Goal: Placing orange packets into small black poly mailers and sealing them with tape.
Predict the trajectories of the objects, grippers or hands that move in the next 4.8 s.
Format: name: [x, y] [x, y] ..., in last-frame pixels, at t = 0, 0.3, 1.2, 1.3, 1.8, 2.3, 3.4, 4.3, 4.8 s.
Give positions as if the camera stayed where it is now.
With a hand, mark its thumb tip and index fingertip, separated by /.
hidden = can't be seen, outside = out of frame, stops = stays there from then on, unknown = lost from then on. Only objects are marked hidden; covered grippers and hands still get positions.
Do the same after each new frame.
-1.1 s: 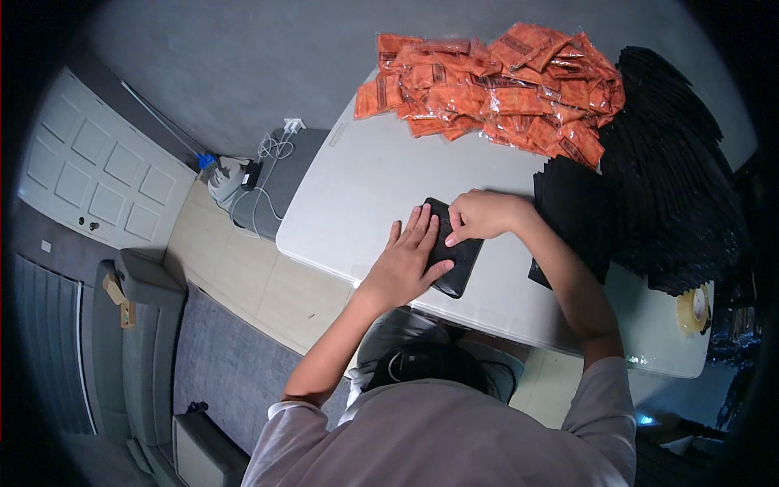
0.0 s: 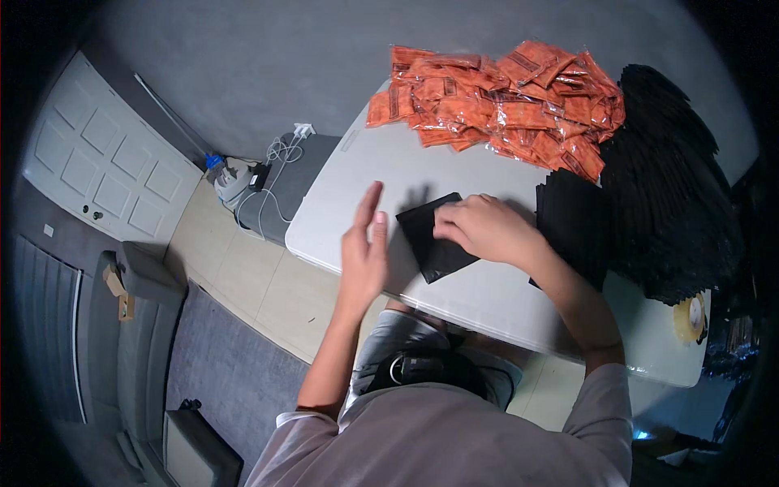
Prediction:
small black poly mailer: [438, 239] [437, 239] [438, 230] [439, 231] [441, 236] [441, 235] [452, 241] [456, 239] [467, 231]
left hand: [378, 209]/[367, 182] [482, 226]/[459, 194] [472, 228]/[450, 194] [471, 226]/[448, 193] [463, 231]/[448, 198] [473, 237]/[464, 202] [448, 248]/[435, 213] [459, 276]/[429, 214] [460, 279]/[432, 222]

